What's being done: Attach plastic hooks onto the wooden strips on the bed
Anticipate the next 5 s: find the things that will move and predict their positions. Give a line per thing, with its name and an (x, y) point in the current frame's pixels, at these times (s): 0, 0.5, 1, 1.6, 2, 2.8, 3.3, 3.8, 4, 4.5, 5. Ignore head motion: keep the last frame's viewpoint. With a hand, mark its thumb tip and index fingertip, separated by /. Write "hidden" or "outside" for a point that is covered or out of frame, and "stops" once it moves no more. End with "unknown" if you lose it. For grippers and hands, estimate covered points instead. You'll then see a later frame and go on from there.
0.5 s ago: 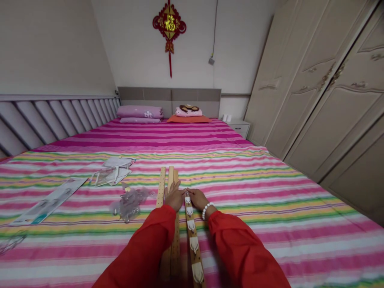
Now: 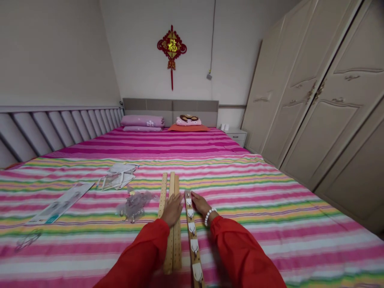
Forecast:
wooden strip with white hooks: (192, 228) (192, 228) (196, 239) hidden hidden (231, 217) stops
plain wooden strip: (178, 220) (178, 220) (178, 220) (178, 220) (178, 220) (178, 220) (178, 220) (180, 219) (189, 215) (193, 227) (194, 227)
small clear plastic hook: (188, 194) (188, 194) (188, 194) hidden hidden (218, 182) stops
left hand: (182, 203)/(184, 195) (150, 224)/(153, 220) (151, 228)/(156, 224) (151, 228)/(155, 224) (151, 228)/(154, 224) (151, 228)/(154, 224) (150, 229)/(154, 225) (151, 229)/(154, 225) (150, 229)/(154, 225) (137, 229)/(135, 224) (134, 221)/(133, 225)
right hand: (190, 195)/(188, 191) (203, 213)/(203, 220) outside unknown

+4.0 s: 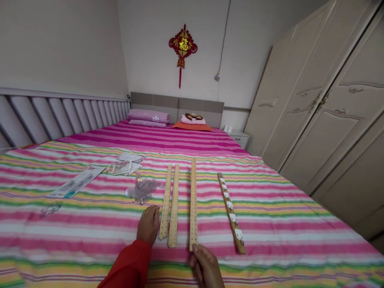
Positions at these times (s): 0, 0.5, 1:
plain wooden strip: (194, 200) (196, 211) (197, 211)
left hand: (158, 210)/(161, 208) (146, 208)/(144, 205) (143, 202)/(142, 206)
right hand: (196, 243)/(193, 256) (204, 248)/(198, 272) (218, 261)/(209, 272)

